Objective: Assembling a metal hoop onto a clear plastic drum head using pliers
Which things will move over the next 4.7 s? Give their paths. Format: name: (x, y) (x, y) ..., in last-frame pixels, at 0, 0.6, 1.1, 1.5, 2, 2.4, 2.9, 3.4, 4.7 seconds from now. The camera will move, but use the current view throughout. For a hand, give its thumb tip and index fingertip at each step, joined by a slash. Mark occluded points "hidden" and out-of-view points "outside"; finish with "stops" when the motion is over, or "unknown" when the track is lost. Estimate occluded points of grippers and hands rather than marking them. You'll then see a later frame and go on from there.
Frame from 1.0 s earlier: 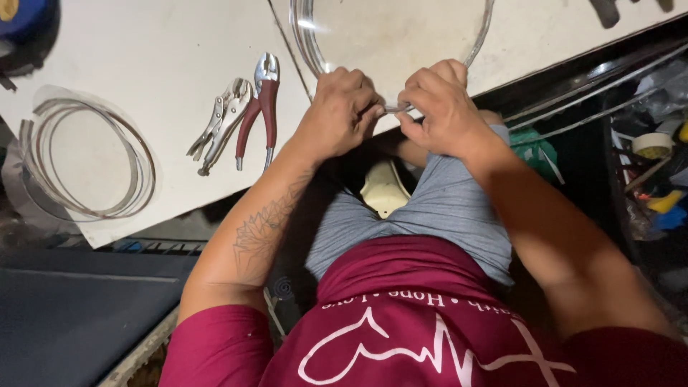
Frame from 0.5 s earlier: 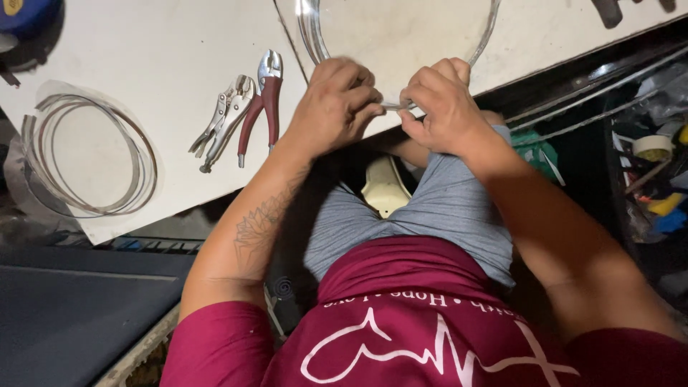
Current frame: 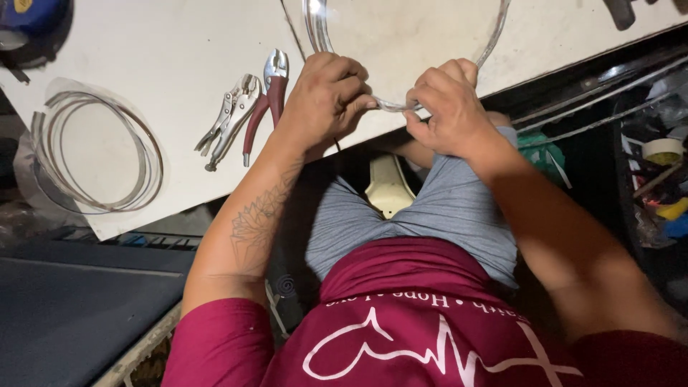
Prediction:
left hand: (378, 101)/(365, 95) (374, 115)/(364, 77) (282, 45)/(279, 32) (332, 67)/(315, 86) (324, 95)/(329, 57) (336, 107)/(325, 54) (353, 124)/(338, 69) (359, 127)/(337, 70) (360, 108)/(348, 78)

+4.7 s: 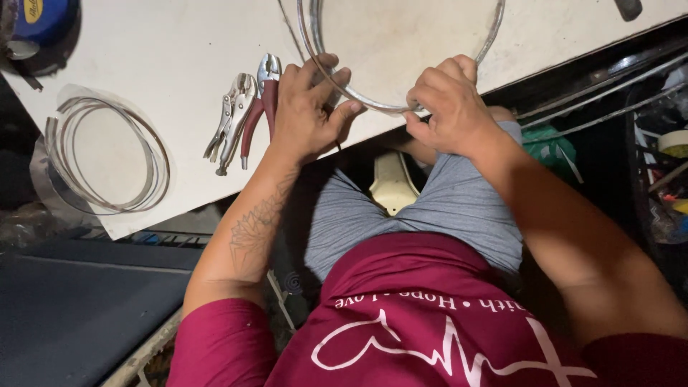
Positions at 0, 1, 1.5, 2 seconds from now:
left hand: (361, 104)/(348, 74) (357, 99)/(346, 74) (358, 106)/(343, 75) (359, 113)/(337, 83)

